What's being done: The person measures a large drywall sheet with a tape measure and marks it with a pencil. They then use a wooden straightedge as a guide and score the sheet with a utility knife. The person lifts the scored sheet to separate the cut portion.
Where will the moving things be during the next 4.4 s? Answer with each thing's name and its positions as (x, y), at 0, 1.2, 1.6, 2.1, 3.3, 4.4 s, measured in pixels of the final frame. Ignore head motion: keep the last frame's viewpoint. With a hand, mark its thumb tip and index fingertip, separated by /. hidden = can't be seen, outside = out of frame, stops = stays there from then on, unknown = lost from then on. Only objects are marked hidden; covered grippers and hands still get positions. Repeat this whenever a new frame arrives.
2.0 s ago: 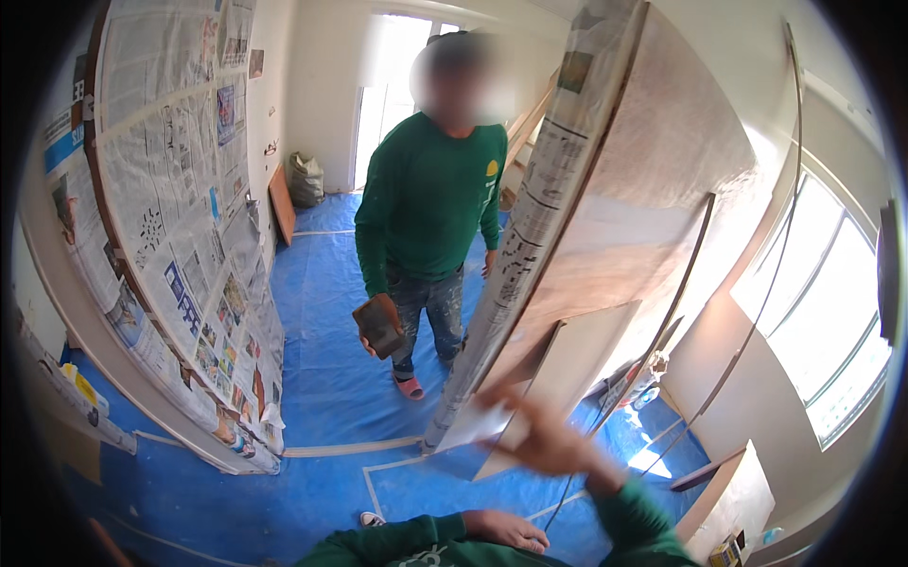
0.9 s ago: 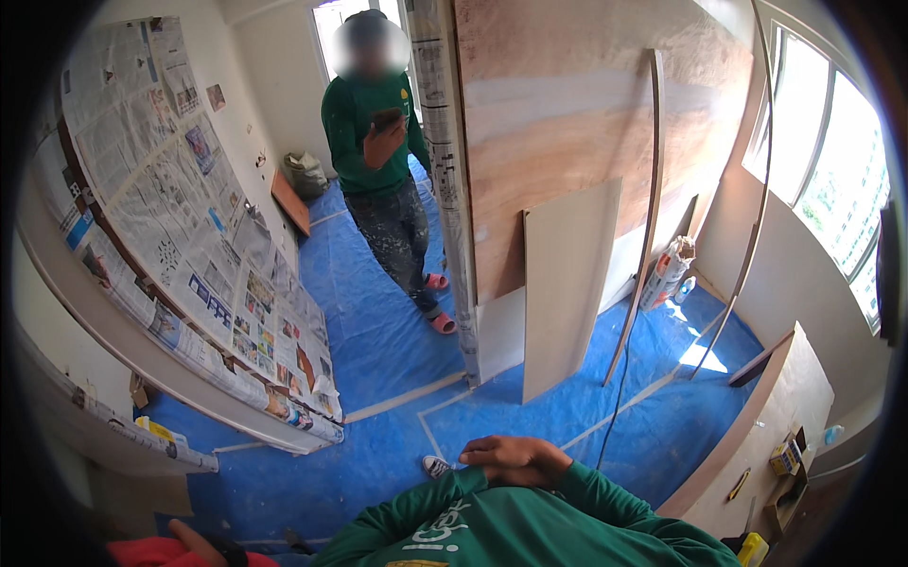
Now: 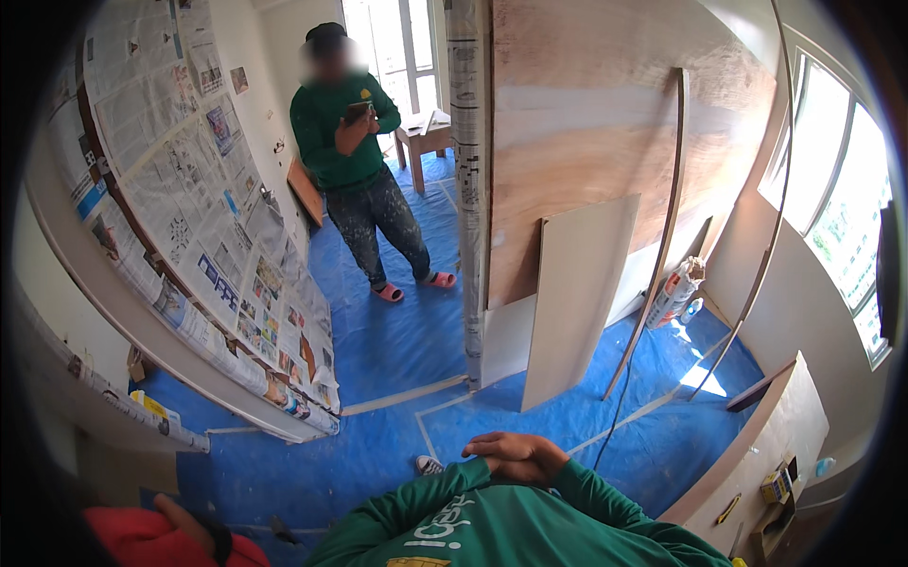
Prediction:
left hand: (528, 490)/(510, 488) (512, 489)/(492, 487) (504, 493)/(485, 491) (490, 487)/(476, 483) (493, 495)/(485, 490) (521, 478)/(521, 466)
right hand: (469, 449)/(464, 457) (467, 448)/(460, 460) (466, 448)/(459, 458) (474, 444)/(462, 458) (487, 457)/(475, 467) (550, 459)/(537, 464)

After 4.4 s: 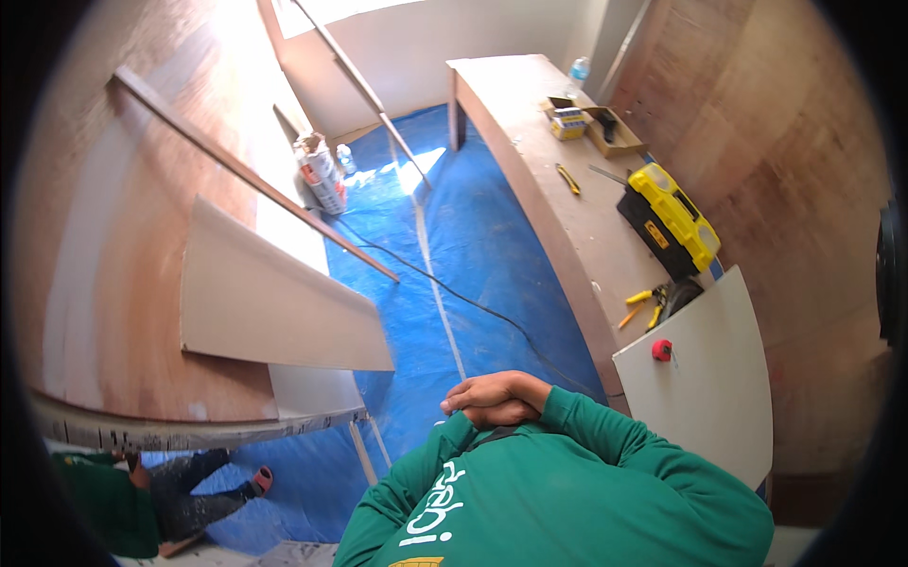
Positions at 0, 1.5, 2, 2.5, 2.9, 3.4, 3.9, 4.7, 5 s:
yellow and black utility knife: (567, 179) (567, 179) (567, 179) (567, 179) (567, 179) (562, 189) (585, 195) (583, 196) (581, 201)
small metal cutter blade: hidden (525, 135) (525, 135) (522, 140) (595, 170) hidden hidden hidden hidden
left hand: (461, 411)/(448, 413) (554, 236)/(548, 238) (500, 150)/(490, 159) (504, 160)/(500, 161) (577, 184)/(574, 188) (552, 196)/(567, 194) (578, 202)/(591, 203) stops
right hand: (444, 406)/(448, 409) (574, 303)/(564, 316) (536, 376)/(532, 379) (522, 348)/(519, 353) (505, 345)/(507, 345) (475, 345)/(472, 353) (489, 338)/(483, 342) (486, 338)/(481, 344) (508, 336)/(502, 342)

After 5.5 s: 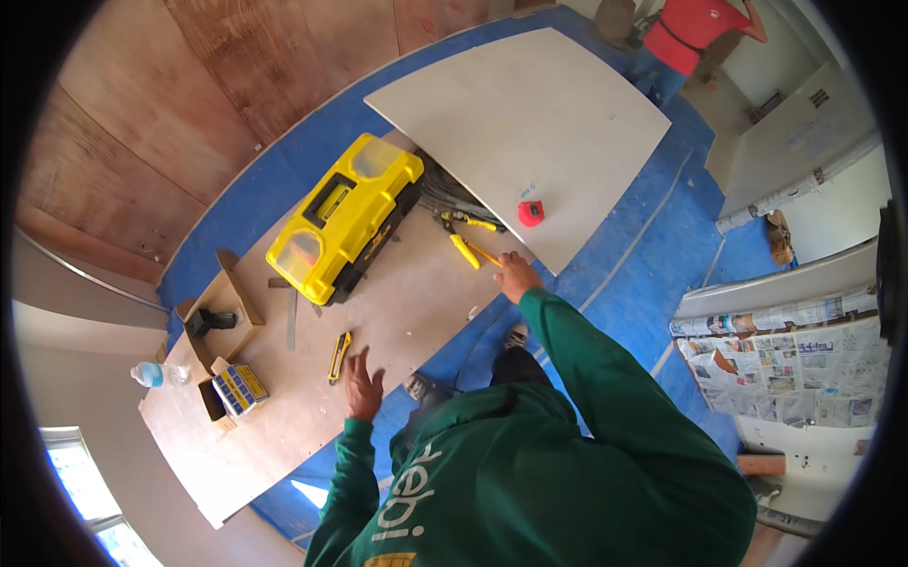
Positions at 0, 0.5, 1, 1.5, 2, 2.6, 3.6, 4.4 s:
red tape measure: (531, 213) (531, 213) (540, 214) (549, 215) (633, 230) (572, 225) (597, 181) (523, 263)
yellow pencil: (485, 255) (502, 316) (584, 285) (655, 255) (642, 209) (695, 143) (646, 133) (666, 155)
left hand: (381, 372)/(366, 348) (484, 315)/(470, 289) (539, 232)/(537, 204) (567, 214)/(551, 212) (651, 225)/(622, 217) (546, 253)/(538, 260) (597, 181)/(589, 187) (534, 250)/(524, 259)
right hand: (497, 275)/(503, 265) (516, 332)/(513, 329) (655, 351)/(656, 351) (649, 276)/(645, 279) (635, 229)/(630, 238) (676, 149)/(676, 155) (633, 140)/(633, 148) (655, 150)/(646, 158)

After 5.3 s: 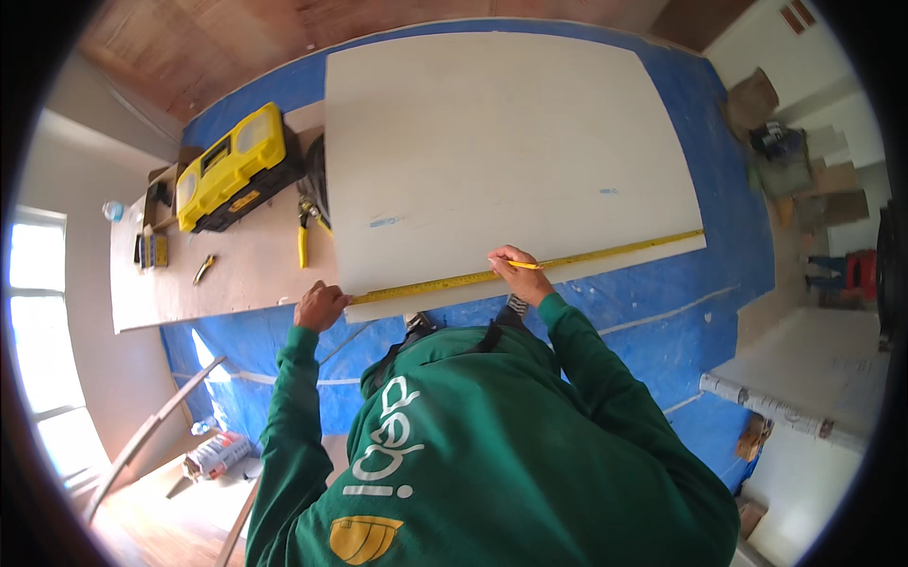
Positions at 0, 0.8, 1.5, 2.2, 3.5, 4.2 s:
yellow pencil: (521, 265) (526, 275) (527, 272) (499, 273) stops
left hand: (347, 299)/(339, 301) (339, 302)/(331, 304) (345, 307)/(337, 308) (347, 312)/(337, 313) (346, 317)/(337, 319) (346, 317)/(336, 324)
right hand: (494, 262)/(494, 260) (509, 266)/(509, 263) (505, 275)/(504, 275) (478, 282)/(482, 282) stops

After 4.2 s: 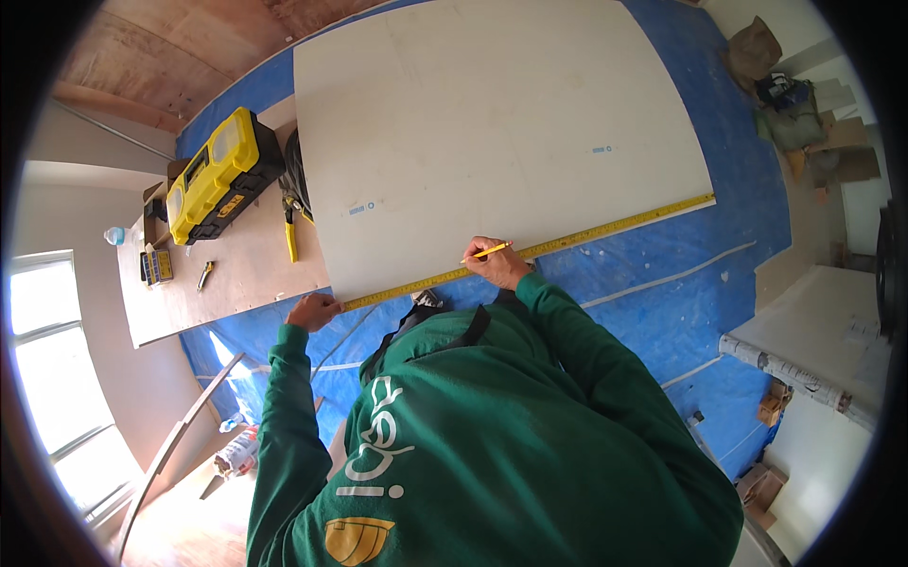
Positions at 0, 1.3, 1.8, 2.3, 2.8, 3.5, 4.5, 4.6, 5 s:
red tape measure: (331, 308) (329, 314) (325, 313) (373, 312) (481, 286) (636, 138) (636, 146) (638, 148) (619, 118)
yellow pencil: (488, 251) (485, 254) (500, 243) (606, 342) (665, 346) hidden hidden hidden hidden
left hand: (342, 306)/(334, 313) (341, 313)/(334, 320) (337, 311)/(329, 321) (383, 308)/(380, 316) (498, 266)/(495, 278) (639, 116)/(637, 123) (628, 123)/(634, 129) (627, 123)/(637, 133) (607, 99)/(611, 108)
right hand: (467, 262)/(471, 260) (464, 262)/(468, 261) (477, 249)/(479, 249) (591, 316)/(588, 317) (660, 329)/(657, 330) (636, 376)/(633, 377) (715, 270)/(715, 269) (712, 272)/(711, 269) (726, 224)/(723, 229)

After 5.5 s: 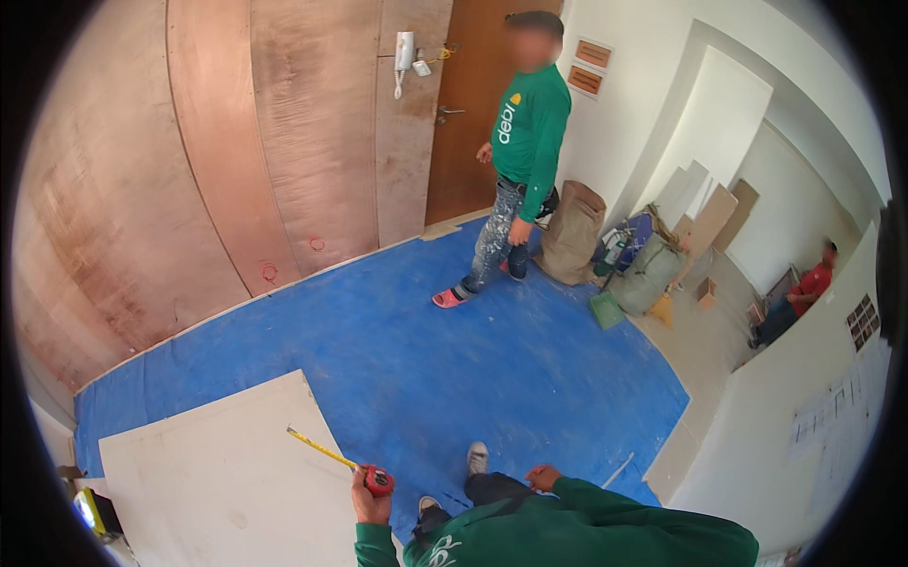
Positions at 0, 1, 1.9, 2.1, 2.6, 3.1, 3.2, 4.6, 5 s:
red tape measure: (376, 481) (378, 352) (368, 305) (370, 345) (357, 457) (345, 484) (352, 488) (168, 502) (159, 497)
yellow pencil: hidden (393, 344) (363, 297) (361, 338) (359, 459) (351, 489) (359, 493) (162, 503) (152, 496)
left hand: (355, 468)/(366, 468) (376, 359)/(374, 356) (496, 478)/(493, 480) (536, 447)/(532, 451) (561, 432)/(556, 432) (544, 417)/(541, 417) (545, 412)/(544, 412) (258, 489)/(266, 491) (181, 495)/(183, 479)
right hand: (526, 477)/(527, 480) (385, 355)/(374, 353) (375, 314)/(372, 308) (374, 346)/(367, 341) (371, 462)/(357, 459) (363, 488)/(350, 489) (369, 494)/(357, 494) (173, 505)/(161, 501) (163, 499)/(152, 500)

